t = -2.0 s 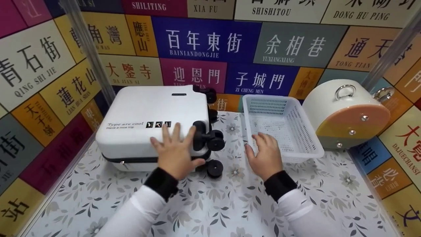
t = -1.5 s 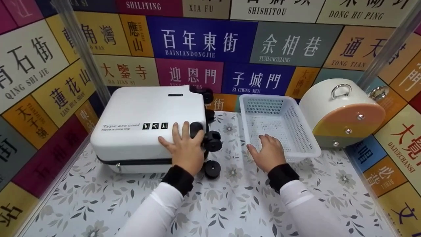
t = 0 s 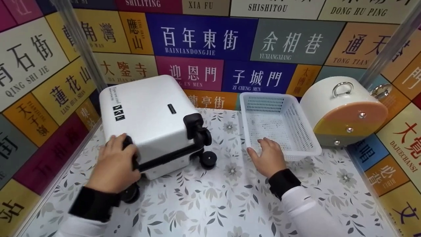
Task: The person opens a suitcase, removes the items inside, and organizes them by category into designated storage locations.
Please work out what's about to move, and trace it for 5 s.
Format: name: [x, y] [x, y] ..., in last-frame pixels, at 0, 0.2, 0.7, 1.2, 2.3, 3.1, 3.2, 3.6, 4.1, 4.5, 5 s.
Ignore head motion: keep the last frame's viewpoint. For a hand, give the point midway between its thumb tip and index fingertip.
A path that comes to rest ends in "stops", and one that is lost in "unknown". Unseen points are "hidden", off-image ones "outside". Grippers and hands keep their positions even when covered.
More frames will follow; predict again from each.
white wheeled suitcase: [151, 125] [150, 124] [150, 123] [171, 122] [184, 116] [183, 115] [184, 115] [183, 114] [181, 113] [178, 113] [170, 110]
left hand: [149, 160] [182, 140] [207, 126] [217, 143] [226, 136] [216, 142] [216, 144] [218, 143] [214, 132] [198, 118] [168, 95]
right hand: [258, 142] [255, 142] [252, 145] [243, 152] [228, 159] [230, 162] [230, 162] [227, 164] [225, 164] [222, 167] [223, 167]

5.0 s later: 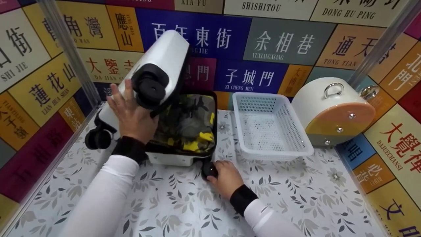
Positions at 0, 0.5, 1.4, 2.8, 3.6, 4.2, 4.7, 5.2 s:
white wheeled suitcase: [161, 109] [148, 105] [134, 107] [127, 114] [127, 116] [132, 119] [133, 124] [132, 124]
left hand: [159, 93] [123, 90] [91, 106] [70, 125] [92, 134] [101, 139] [106, 139] [148, 130]
right hand: [215, 167] [214, 167] [214, 167] [214, 166] [216, 167] [222, 168] [226, 169] [242, 148]

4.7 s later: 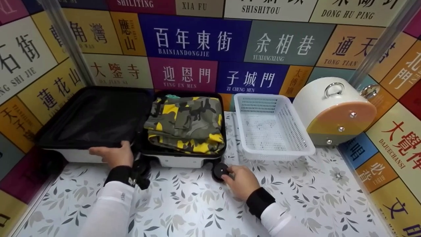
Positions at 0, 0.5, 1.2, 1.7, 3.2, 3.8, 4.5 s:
gray and yellow camouflage garment: [185, 124] [185, 124] [185, 124] [187, 124] [185, 122] [186, 121] [195, 109]
left hand: [112, 142] [152, 133] [168, 129] [164, 121] [162, 116] [162, 118] [175, 109]
right hand: [229, 169] [245, 148] [252, 155] [238, 149] [212, 126] [212, 124] [222, 118]

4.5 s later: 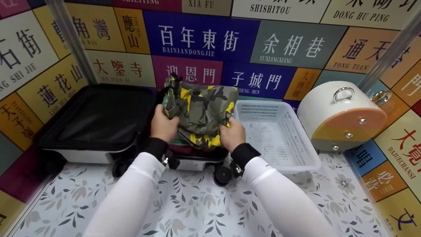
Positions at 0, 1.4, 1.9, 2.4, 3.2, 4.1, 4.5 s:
gray and yellow camouflage garment: [199, 113] [273, 132] [273, 139] stops
left hand: [178, 110] [255, 138] [256, 145] [257, 150] [257, 153] [167, 125] [168, 126]
right hand: [226, 121] [301, 144] [299, 143] [293, 136] [291, 141] [216, 128] [215, 129]

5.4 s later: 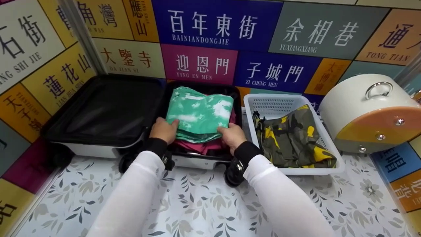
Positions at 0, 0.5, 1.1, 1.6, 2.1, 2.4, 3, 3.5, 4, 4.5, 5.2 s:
green tie-dye garment: [199, 114] [202, 116] [203, 118] [230, 98] [285, 117] [291, 129] [287, 134] [287, 134] [287, 134] [286, 135] [292, 135]
left hand: [175, 117] [184, 121] [183, 124] [208, 103] [261, 119] [272, 130] [274, 141] [274, 147] [274, 147] unknown
right hand: [226, 122] [230, 119] [229, 118] [266, 105] [323, 125] [328, 134] [325, 140] [322, 136] [322, 137] [322, 137] [273, 124]

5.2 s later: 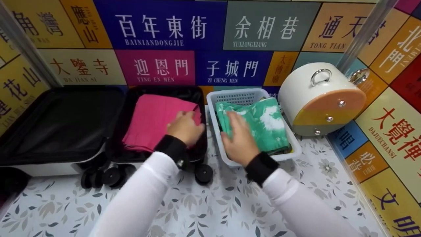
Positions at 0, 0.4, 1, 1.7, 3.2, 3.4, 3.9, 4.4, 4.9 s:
pink folded garment: [160, 122] [160, 122] [164, 124] [164, 123] [169, 125] [169, 125] [169, 126] stops
left hand: [203, 115] [161, 130] [150, 134] [156, 141] [162, 141] [161, 135] [152, 131] [159, 131] [156, 130]
right hand: [230, 118] [197, 122] [191, 126] [184, 131] [183, 138] [188, 134] [181, 134] [186, 132] [181, 135]

